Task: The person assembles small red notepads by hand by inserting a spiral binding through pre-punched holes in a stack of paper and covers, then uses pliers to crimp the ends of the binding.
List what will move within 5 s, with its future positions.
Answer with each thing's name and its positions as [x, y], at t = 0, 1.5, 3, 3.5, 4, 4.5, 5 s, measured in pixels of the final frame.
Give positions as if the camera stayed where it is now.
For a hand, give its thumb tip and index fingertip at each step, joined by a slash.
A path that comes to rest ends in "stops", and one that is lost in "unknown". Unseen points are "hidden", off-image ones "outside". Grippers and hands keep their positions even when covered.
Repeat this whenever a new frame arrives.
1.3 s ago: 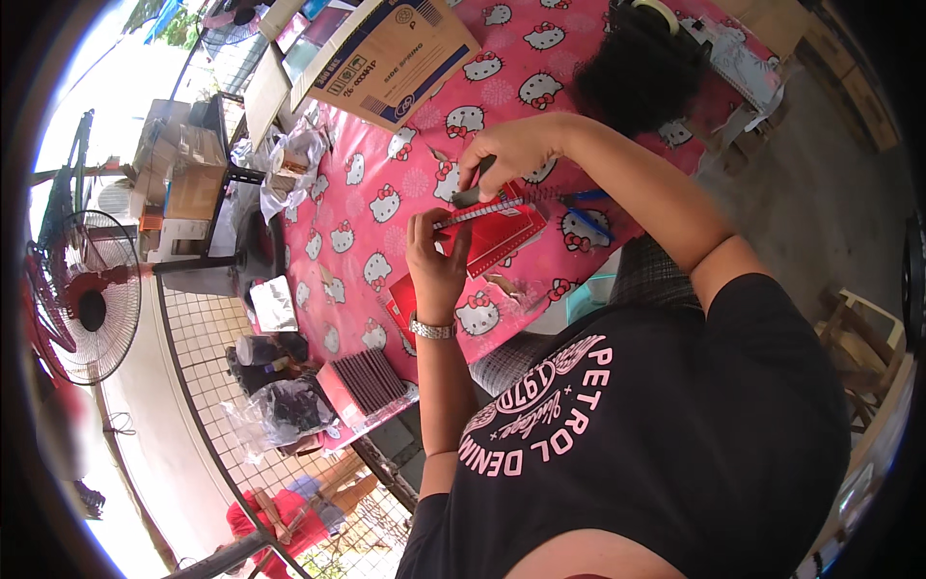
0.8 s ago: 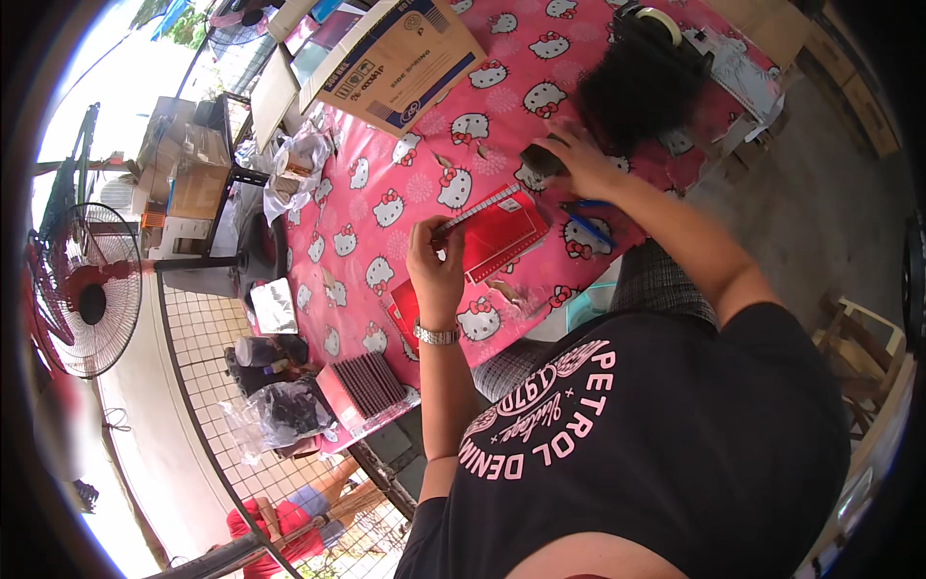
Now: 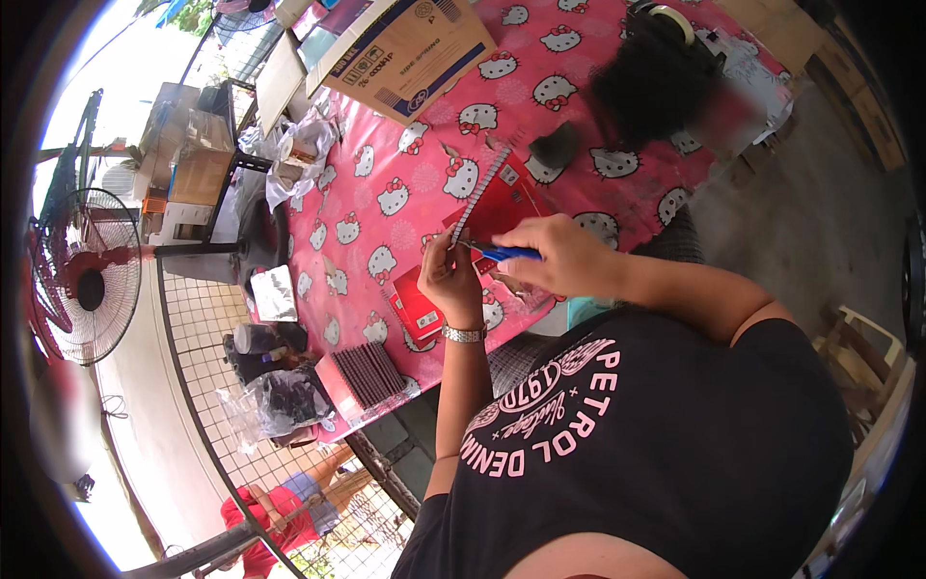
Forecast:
dark green stone: [556, 146] [556, 146] [556, 146] [556, 146] [547, 147] [519, 209] [482, 188]
blue-handled pliers: [502, 253] [591, 209] stops
small red notepad: [488, 203] [411, 305] stops
black spiral binding coil: hidden [538, 167] [505, 219] [517, 213] [502, 222] [509, 238] [495, 223]
left hand: [459, 240]/[452, 227] [501, 250]/[506, 234] [501, 227]/[492, 214] [506, 228]/[496, 206] [499, 236]/[475, 224] [513, 245]/[486, 231] [475, 241]/[457, 230]
right hand: [506, 266]/[500, 254] [540, 171]/[522, 156] [516, 230]/[507, 210] [521, 213]/[513, 192] [540, 159]/[544, 138] [544, 206]/[515, 212] [519, 190]/[484, 198]

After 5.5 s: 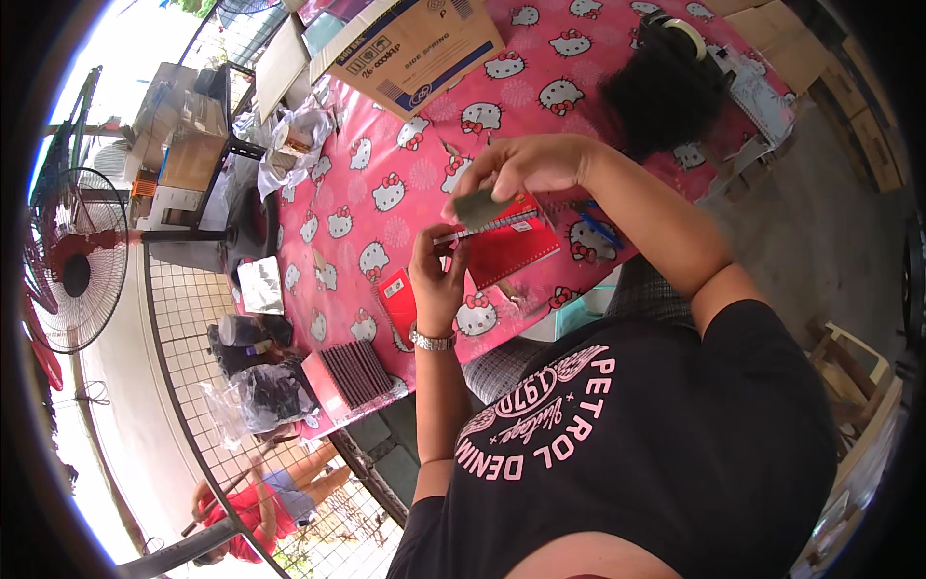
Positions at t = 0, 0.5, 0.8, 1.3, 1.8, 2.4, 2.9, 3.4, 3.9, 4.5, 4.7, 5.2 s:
dark green stone: [480, 207] [546, 160] [551, 153] [551, 153] [551, 153] [551, 153] [551, 153] [551, 153] [551, 153] [551, 153] [551, 153] [518, 198]
blue-handled pliers: [595, 221] [595, 221] [594, 227] [494, 275] [494, 283] [596, 221] stops
small red notepad: [495, 232] [496, 224] [493, 220] [491, 215] [477, 215] [437, 250] [401, 283] stops
black spiral binding coil: [489, 226] [488, 212] [483, 202] [477, 204] [466, 208] hidden hidden hidden hidden hidden hidden hidden
black spiral binding coil: hidden hidden hidden hidden hidden hidden [575, 132] [510, 212] [508, 216] stops
left hand: [465, 242]/[450, 229] [457, 236]/[446, 227] [451, 236]/[440, 227] [450, 243]/[447, 234] [443, 250]/[438, 242] [439, 247]/[422, 235] [483, 234]/[487, 220] [493, 229]/[487, 215] [492, 224]/[489, 211] [511, 231]/[504, 210] [509, 232]/[501, 214] [504, 233]/[486, 217]
right hand: [494, 207]/[467, 213] [541, 176]/[533, 144] [596, 241]/[596, 202] [507, 283]/[486, 233] [495, 281]/[476, 271] [593, 135]/[597, 123] [573, 132]/[557, 115] [522, 220]/[505, 199] [517, 221]/[509, 211] [517, 223]/[508, 194] [522, 171]/[523, 149] [537, 210]/[495, 195]

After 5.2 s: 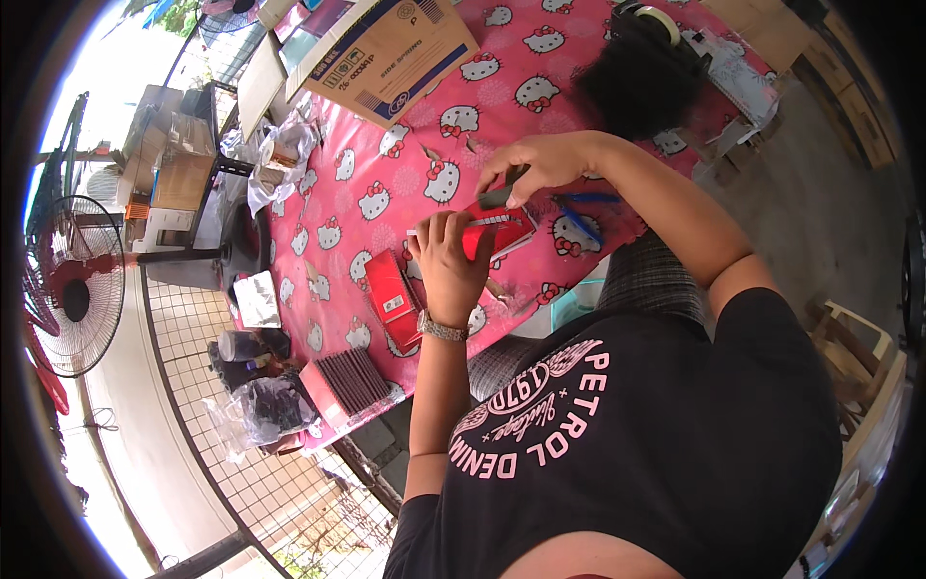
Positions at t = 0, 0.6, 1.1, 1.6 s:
dark green stone: [496, 195] [469, 193] [465, 192] [455, 201]
left hand: [488, 231]/[469, 216] [453, 235]/[440, 222] stops
right hand: [517, 206]/[475, 193] [501, 195]/[461, 190] [489, 198]/[450, 197] [475, 208]/[441, 208]

